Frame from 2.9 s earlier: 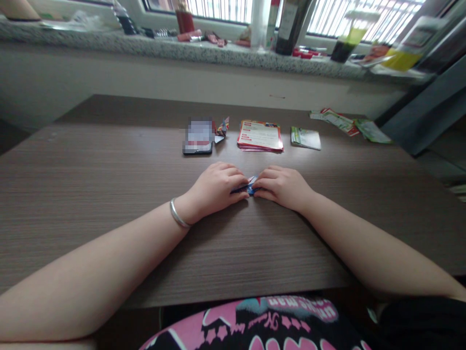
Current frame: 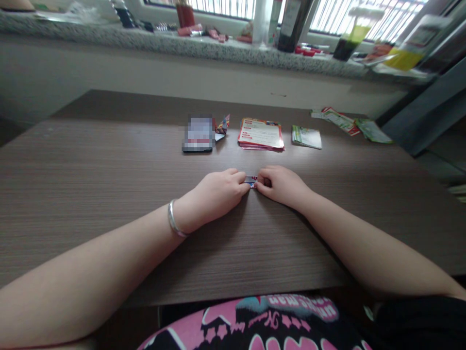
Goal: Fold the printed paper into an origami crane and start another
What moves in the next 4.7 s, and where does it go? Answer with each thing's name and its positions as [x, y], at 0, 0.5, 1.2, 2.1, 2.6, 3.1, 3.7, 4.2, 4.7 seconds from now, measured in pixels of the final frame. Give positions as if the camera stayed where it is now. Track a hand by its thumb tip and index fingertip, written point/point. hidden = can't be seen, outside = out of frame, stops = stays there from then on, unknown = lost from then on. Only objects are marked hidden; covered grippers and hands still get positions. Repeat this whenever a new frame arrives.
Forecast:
left hand: [240, 192]/[245, 191] [240, 192]/[246, 191] [239, 191]/[240, 193] [235, 190]/[236, 193] [235, 190]/[236, 192] [235, 191]/[236, 193] [239, 188]/[244, 181] [242, 186]/[242, 184] [244, 188]/[241, 185]
right hand: [256, 184]/[262, 188] [259, 186]/[254, 187] [263, 187]/[262, 191] [266, 188]/[266, 193] [270, 187]/[269, 191] [267, 190]/[267, 193] [261, 188]/[263, 185] [257, 188]/[258, 186] [256, 187]/[257, 186]

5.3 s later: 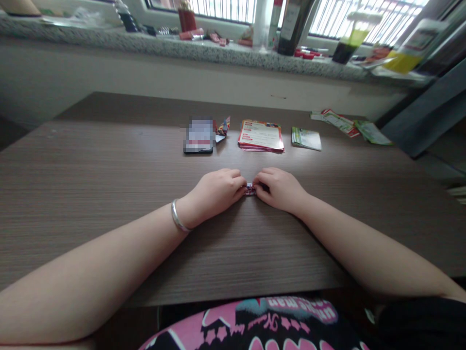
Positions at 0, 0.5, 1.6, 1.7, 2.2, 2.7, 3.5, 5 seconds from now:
left hand: [246, 189]/[239, 190] [246, 188]/[242, 186] [246, 188]/[244, 187] [246, 188]/[244, 187] [246, 186]/[246, 184] [247, 189]/[245, 186] [246, 189]/[240, 191] [248, 192]/[251, 195]

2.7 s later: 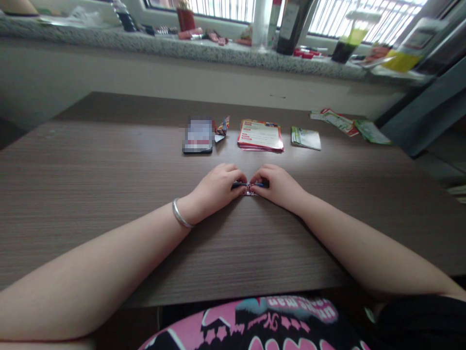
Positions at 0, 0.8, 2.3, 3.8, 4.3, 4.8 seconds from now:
left hand: [246, 188]/[245, 185] [246, 188]/[239, 191] [248, 192]/[251, 194] [249, 195]/[248, 193] [250, 196]/[255, 193] [249, 197]/[256, 192]
right hand: [251, 188]/[252, 186] [251, 189]/[254, 190] [254, 189]/[253, 190] [260, 195]/[258, 198] [259, 184]/[255, 185] [259, 186]/[256, 185]

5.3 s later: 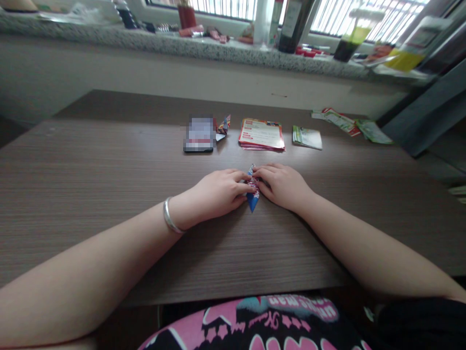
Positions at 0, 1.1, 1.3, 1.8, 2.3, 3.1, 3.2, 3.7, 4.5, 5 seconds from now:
left hand: [248, 197]/[255, 191] [247, 191]/[247, 185] [245, 191]/[249, 184] [244, 193]/[248, 186] [243, 194]/[248, 186] [249, 195]/[246, 188] [247, 193]/[245, 189] [246, 191]/[244, 187] [244, 188]/[240, 187] [242, 188]/[242, 186]
right hand: [256, 182]/[254, 177] [260, 187]/[253, 188] [258, 189]/[254, 186] [258, 191]/[252, 189] [258, 191]/[256, 192] [258, 188]/[256, 189] [259, 188]/[257, 190] [256, 187]/[258, 189] [254, 189]/[257, 187] [254, 189]/[253, 187]

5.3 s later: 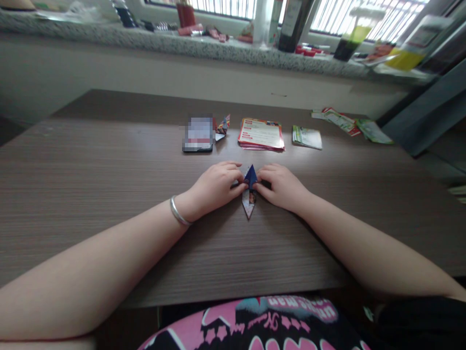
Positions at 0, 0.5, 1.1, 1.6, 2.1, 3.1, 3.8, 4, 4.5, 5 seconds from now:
right hand: [254, 185]/[256, 188] [254, 189]/[254, 186] [254, 180]/[259, 184] [253, 181]/[258, 182] [254, 181]/[260, 179] [256, 189]/[255, 188] [258, 193]/[258, 195] [259, 193]/[257, 196] [257, 192]/[253, 195] [255, 188]/[253, 189]

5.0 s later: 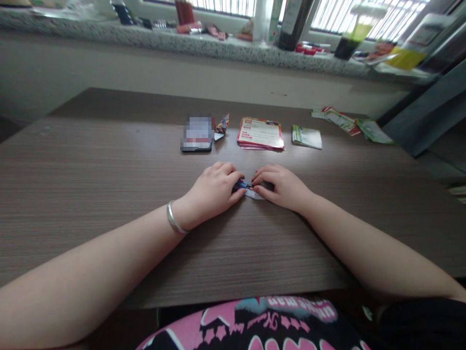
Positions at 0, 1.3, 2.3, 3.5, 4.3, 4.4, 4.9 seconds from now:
left hand: [246, 190]/[243, 180] [247, 191]/[250, 186] [248, 191]/[254, 191] [243, 191]/[247, 187] [242, 190]/[247, 189] stops

